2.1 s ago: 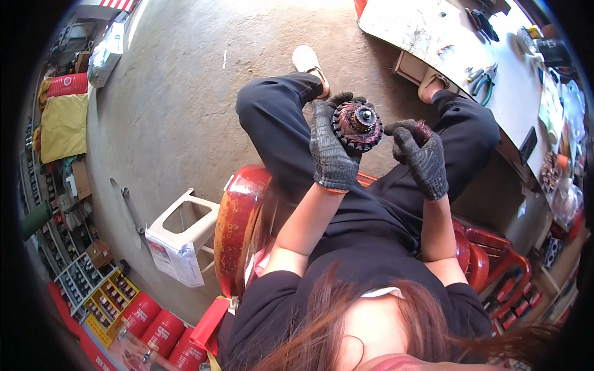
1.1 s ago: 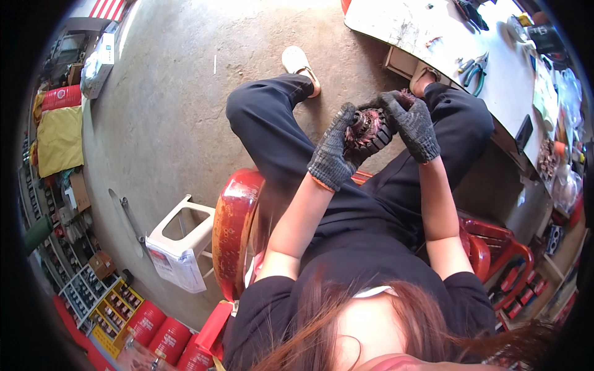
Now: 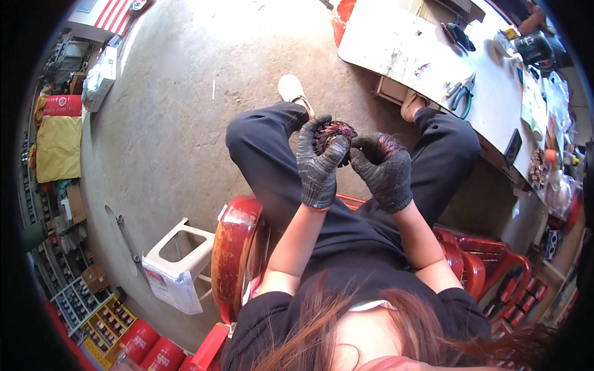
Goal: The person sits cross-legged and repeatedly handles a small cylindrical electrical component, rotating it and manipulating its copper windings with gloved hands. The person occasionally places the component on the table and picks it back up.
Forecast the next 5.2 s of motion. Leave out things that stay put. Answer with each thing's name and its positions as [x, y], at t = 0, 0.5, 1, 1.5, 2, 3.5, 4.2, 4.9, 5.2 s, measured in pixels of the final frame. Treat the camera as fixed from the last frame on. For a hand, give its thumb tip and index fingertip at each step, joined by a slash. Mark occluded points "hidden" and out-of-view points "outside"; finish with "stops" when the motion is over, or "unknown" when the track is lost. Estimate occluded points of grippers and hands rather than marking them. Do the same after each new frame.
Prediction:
motor armature with copper windings: [335, 143] [332, 144] [329, 135] [340, 138] [355, 139] [357, 138] [332, 125] [351, 123] [352, 121]
coiled bundle of copper wire: [388, 146] [387, 152] [366, 144] [408, 148] [379, 150] [382, 170] [382, 142] [379, 144] [382, 140]
left hand: [344, 139]/[331, 119] [336, 138]/[328, 119] [317, 130]/[325, 121] [323, 120]/[334, 115] [341, 132]/[343, 109] [368, 164]/[357, 106] [338, 145]/[327, 95] [364, 151]/[354, 100] [365, 149]/[354, 97]
right hand: [353, 155]/[354, 145] [351, 159]/[352, 143] [347, 155]/[348, 146] [387, 148]/[387, 137] [353, 158]/[352, 148] [389, 141]/[344, 165] [396, 114]/[367, 114] [364, 145]/[356, 145] [358, 150]/[352, 152]

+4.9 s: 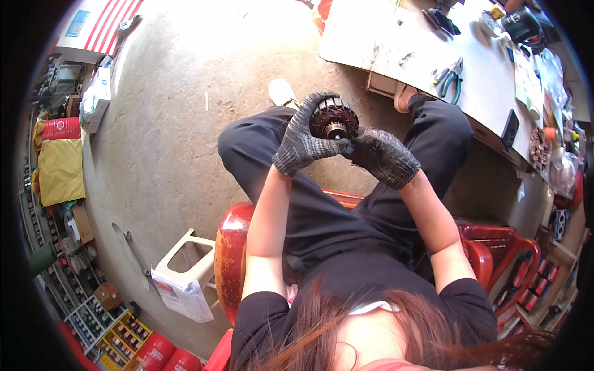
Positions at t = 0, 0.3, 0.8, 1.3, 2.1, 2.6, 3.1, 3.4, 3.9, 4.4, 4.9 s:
motor armature with copper windings: [334, 122] [335, 120] [353, 76] [373, 46] [392, 45] [392, 45] [392, 45] [392, 45] [377, 46] [385, 84] [386, 77]
coiled bundle of copper wire: [365, 140] [368, 136] [383, 124] [408, 119] [409, 123] [400, 125] [413, 116] [406, 116] [399, 125] [391, 138] [389, 138]
left hand: [350, 148]/[336, 98] [350, 147]/[335, 96] [367, 87]/[356, 63] [385, 54]/[374, 43] [398, 134]/[401, 118] [394, 115]/[395, 106] [407, 118]/[406, 107] [406, 74]/[386, 43] [386, 51]/[374, 37] [391, 103]/[389, 68] [393, 94]/[387, 56]
right hand: [349, 143]/[343, 143] [344, 148]/[339, 151] [371, 115]/[365, 109] [400, 111]/[390, 101] [427, 105]/[405, 96] [407, 106]/[388, 99] [395, 121]/[378, 109] [397, 110]/[377, 101] [409, 104]/[384, 97] [400, 110]/[364, 108] [398, 109]/[361, 108]

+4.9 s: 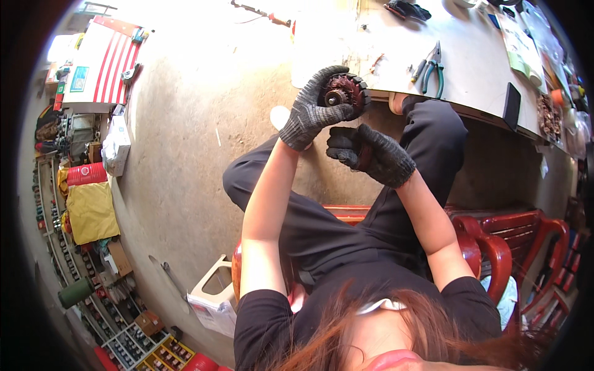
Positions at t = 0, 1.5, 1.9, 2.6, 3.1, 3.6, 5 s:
motor armature with copper windings: [344, 96] [355, 85] [351, 59] stops
coiled bundle of copper wire: [364, 154] [366, 142] [370, 140] [347, 126] [311, 105] [288, 172] [376, 117]
left hand: [354, 111]/[346, 71] [366, 101]/[355, 67] [364, 71]/[349, 46] [357, 61]/[337, 36] [352, 65]/[331, 44] [341, 72]/[326, 56] [359, 126]/[359, 119]
right hand: [366, 123]/[333, 130] [372, 114]/[343, 121] [372, 117]/[350, 119] [357, 159]/[356, 146] [339, 176]/[330, 155] [321, 187]/[307, 162] [358, 134]/[347, 110]

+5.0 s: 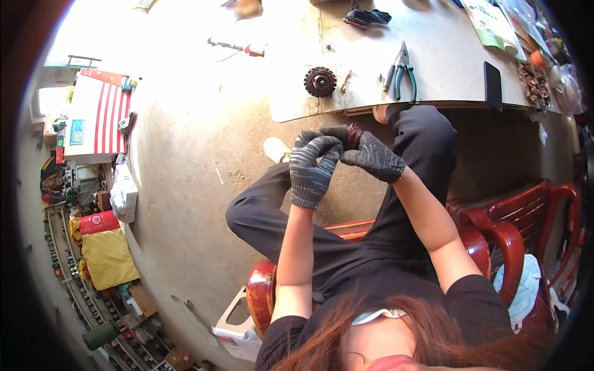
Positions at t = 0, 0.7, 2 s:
motor armature with copper windings: [320, 82] [320, 82] [322, 115]
coiled bundle of copper wire: [354, 136] [361, 130] [348, 161]
left hand: [337, 150]/[335, 143] [344, 110]/[323, 87] [333, 128]/[323, 91]
right hand: [338, 157]/[324, 136] [344, 138]/[331, 135] [344, 139]/[324, 143]

